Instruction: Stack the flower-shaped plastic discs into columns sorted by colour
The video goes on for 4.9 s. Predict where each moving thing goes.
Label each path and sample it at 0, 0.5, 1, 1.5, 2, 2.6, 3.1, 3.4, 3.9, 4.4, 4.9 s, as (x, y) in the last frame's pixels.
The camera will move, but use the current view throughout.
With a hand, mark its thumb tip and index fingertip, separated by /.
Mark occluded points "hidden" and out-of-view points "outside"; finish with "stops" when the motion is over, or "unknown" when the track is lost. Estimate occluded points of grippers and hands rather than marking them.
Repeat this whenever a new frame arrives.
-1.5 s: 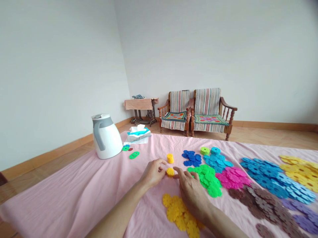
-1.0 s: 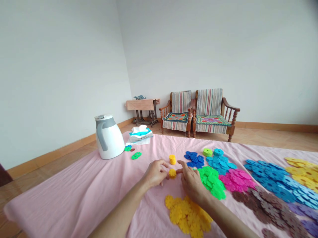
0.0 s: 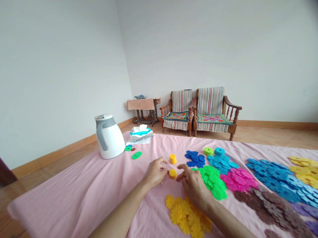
yellow flower-shaped disc: hidden hidden hidden hidden hidden hidden hidden (170, 199) (170, 171) (172, 171) (173, 170)
left hand: (166, 170)/(169, 165) (166, 169)/(169, 164) (164, 171)/(169, 165) (165, 171)/(170, 165) (174, 176)/(174, 169) (175, 175)/(175, 171) (171, 209)/(173, 193) (169, 216)/(174, 199) (170, 177)/(171, 170) (172, 175)/(174, 169) (171, 177)/(176, 166)
right hand: (186, 179)/(177, 170) (186, 178)/(177, 171) (186, 178)/(177, 170) (187, 181)/(177, 171) (184, 176)/(179, 179) (184, 178)/(179, 182) (197, 184)/(188, 182) (212, 201)/(202, 197) (213, 199)/(205, 200) stops

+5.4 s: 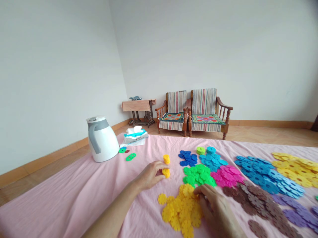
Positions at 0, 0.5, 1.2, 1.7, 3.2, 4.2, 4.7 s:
right hand: (202, 196)/(195, 197) (202, 196)/(194, 196) (197, 191)/(187, 188) (176, 176)/(169, 178) (176, 181)/(170, 183) (180, 175)/(173, 177) (199, 197)/(189, 187)

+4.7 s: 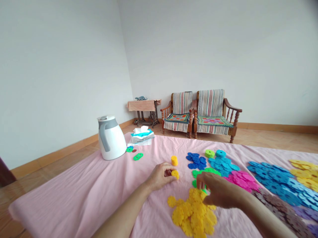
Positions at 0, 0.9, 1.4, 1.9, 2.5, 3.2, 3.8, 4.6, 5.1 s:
yellow flower-shaped disc: hidden (187, 173) (175, 171) (176, 173) (176, 173) hidden hidden hidden hidden
yellow flower-shaped disc: hidden hidden hidden hidden (196, 196) (176, 172) stops
right hand: (210, 202)/(200, 190) (190, 177)/(188, 172) (176, 174)/(175, 169) (194, 175)/(190, 174) (206, 200)/(195, 193) (179, 169)/(178, 172) (189, 177)/(183, 179) (187, 176)/(182, 178) (194, 224)/(179, 204)

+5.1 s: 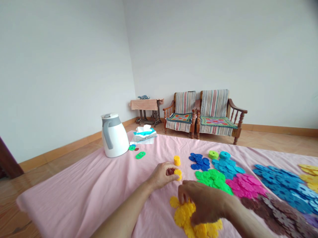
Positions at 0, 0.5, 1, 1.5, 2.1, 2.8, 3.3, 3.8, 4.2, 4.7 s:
yellow flower-shaped disc: hidden (184, 194) (178, 170) (178, 171) (178, 171) hidden hidden hidden hidden hidden
yellow flower-shaped disc: hidden hidden hidden hidden (183, 187) (178, 172) (178, 172) hidden hidden hidden
left hand: (180, 178)/(180, 171) (182, 178)/(180, 170) (182, 178)/(180, 173) (181, 179)/(180, 171) (181, 179)/(180, 170) (181, 179)/(180, 171) (180, 178)/(180, 170) (180, 179)/(179, 173) (178, 179)/(179, 172) (175, 179)/(170, 179)
right hand: (197, 226)/(182, 205) (192, 201)/(184, 192) (181, 173)/(181, 169) (191, 188)/(188, 185) (189, 195)/(183, 186) (187, 169)/(185, 172) (196, 216)/(185, 201) (183, 172)/(181, 169) (184, 168)/(182, 166) (191, 178)/(184, 177)

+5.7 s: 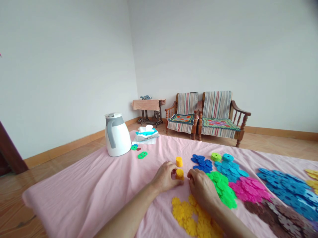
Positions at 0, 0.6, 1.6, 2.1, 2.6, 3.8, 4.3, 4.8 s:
yellow flower-shaped disc: hidden hidden hidden hidden hidden (192, 199) (191, 189) (179, 172)
left hand: (183, 185)/(180, 174) (179, 183)/(176, 175) (177, 181)/(175, 176) (177, 182)/(175, 178) (178, 182)/(176, 177) (185, 181)/(182, 169) (184, 179)/(182, 171) (185, 178)/(183, 173)
right hand: (194, 178)/(189, 180) (192, 179)/(187, 185) (193, 179)/(183, 174) (190, 179)/(182, 176) (190, 179)/(183, 178) (200, 209)/(190, 197) (196, 194)/(188, 188) (184, 175)/(181, 173)

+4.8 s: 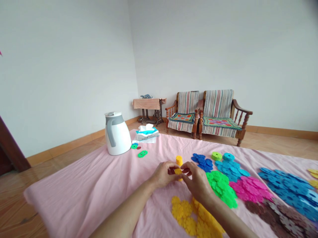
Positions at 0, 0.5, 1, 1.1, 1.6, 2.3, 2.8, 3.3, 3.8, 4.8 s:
yellow flower-shaped disc: hidden (197, 200) (195, 198) (192, 196) (189, 186) (178, 170) stops
left hand: (185, 177)/(183, 172) (182, 179)/(182, 171) (182, 178)/(182, 170) (183, 178)/(182, 170) (183, 178)/(183, 171) (186, 178)/(182, 176) (183, 178)/(183, 173) (182, 177)/(183, 172) (183, 180)/(181, 167) (180, 172)/(180, 168)
right hand: (184, 175)/(181, 172) (202, 206)/(194, 196) (200, 202)/(194, 198) (197, 197)/(190, 194) (194, 184)/(191, 186) (183, 170)/(183, 170) (187, 172)/(183, 172) (183, 173)/(182, 171) (190, 174)/(186, 175) (191, 178)/(186, 180)

